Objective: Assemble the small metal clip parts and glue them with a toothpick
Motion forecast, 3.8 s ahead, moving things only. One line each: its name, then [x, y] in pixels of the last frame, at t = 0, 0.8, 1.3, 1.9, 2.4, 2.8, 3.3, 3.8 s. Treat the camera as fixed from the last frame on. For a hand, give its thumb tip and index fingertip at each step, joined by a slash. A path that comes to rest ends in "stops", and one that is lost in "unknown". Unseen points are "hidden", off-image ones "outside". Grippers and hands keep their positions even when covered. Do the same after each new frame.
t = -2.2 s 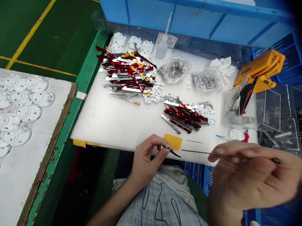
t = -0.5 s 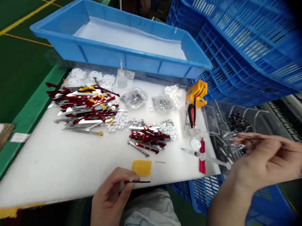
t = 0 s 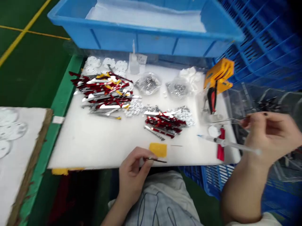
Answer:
thin black applicator rod: [237, 119] [237, 116] [228, 114] stops
slim dark red metal clip: [156, 159] [155, 162] [153, 165] [156, 178] [170, 173] [169, 175] [173, 177] [170, 168]
left hand: [152, 157]/[154, 161] [152, 159]/[155, 163] [153, 162]/[155, 164] [157, 178]/[157, 179] [157, 170]/[156, 173] [159, 172]/[159, 176] [156, 174]/[155, 178] [156, 181]/[158, 173]
right hand: [256, 113]/[258, 119] [245, 112]/[248, 116] unknown

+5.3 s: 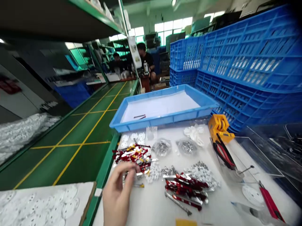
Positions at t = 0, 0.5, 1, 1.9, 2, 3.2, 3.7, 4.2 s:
slim dark red metal clip: [134, 172] [142, 114] hidden hidden hidden hidden hidden hidden
slim dark red metal clip: hidden hidden hidden hidden hidden hidden [178, 171] outside
left hand: [134, 166]/[137, 167] [149, 108]/[146, 107] unknown

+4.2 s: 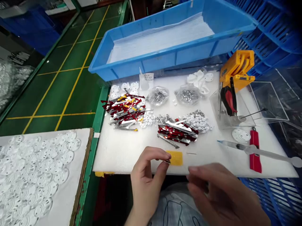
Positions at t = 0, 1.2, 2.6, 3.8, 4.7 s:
slim dark red metal clip: [166, 161] [176, 173] [179, 178] [173, 177] [172, 177]
left hand: [167, 156]/[170, 160] [169, 170]/[174, 172] [179, 180]/[184, 180] [177, 174]/[180, 175] [177, 177]/[178, 173]
right hand: [186, 174]/[181, 173] [178, 172]/[176, 169] [178, 174]/[179, 175] [173, 177]/[174, 177] [179, 176]/[175, 177]

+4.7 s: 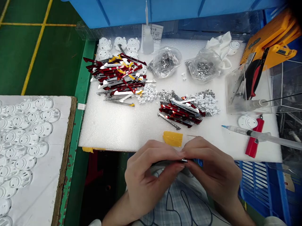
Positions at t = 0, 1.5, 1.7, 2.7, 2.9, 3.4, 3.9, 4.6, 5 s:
slim dark red metal clip: [177, 161] [184, 171] [186, 172] [189, 166] [191, 165] [191, 165] [189, 165] [190, 163] [189, 162]
left hand: [187, 163]/[190, 159] [198, 171]/[189, 170] [196, 169]/[189, 171] [187, 162]/[190, 161] [187, 163]/[191, 162] [187, 163]/[191, 162] [192, 167]/[196, 163] [192, 167]/[196, 164] [196, 162]/[196, 165]
right hand: [182, 159]/[180, 161] [183, 167]/[173, 166] [177, 169]/[173, 163] [193, 170]/[196, 157] [189, 166]/[192, 161] [191, 164]/[192, 163] [193, 162]/[194, 162] [193, 165]/[194, 158] [190, 160]/[197, 159]

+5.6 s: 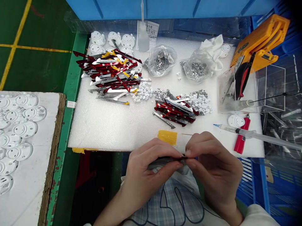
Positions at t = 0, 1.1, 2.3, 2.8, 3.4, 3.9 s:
left hand: [185, 160]/[184, 161] [179, 159]/[184, 163] [176, 155]/[181, 160] [175, 157]/[182, 159] [172, 157]/[182, 159] [174, 155]/[178, 156]
right hand: [182, 158]/[186, 159] [178, 163]/[185, 167] [177, 158]/[182, 164] [177, 159]/[183, 165] [178, 158]/[183, 166] [179, 155]/[184, 165]

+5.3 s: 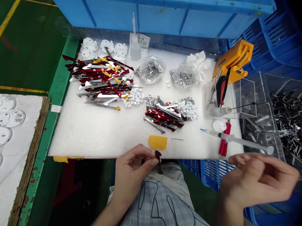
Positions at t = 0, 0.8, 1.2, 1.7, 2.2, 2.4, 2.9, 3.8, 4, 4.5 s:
slim dark red metal clip: [159, 160] [159, 159] [162, 160] [164, 161] [163, 163] [162, 163] [165, 163] [164, 164] [164, 165] [150, 156]
left hand: [157, 157]/[155, 159] [158, 156]/[154, 157] [161, 158]/[158, 159] [166, 160]/[166, 162] [167, 160]/[168, 162] [166, 159]/[167, 162] [168, 162]/[167, 163] [166, 163]/[168, 165] [165, 164]/[170, 163] [151, 150]/[147, 152]
right hand: [209, 145]/[215, 135] [214, 135]/[215, 134] unknown

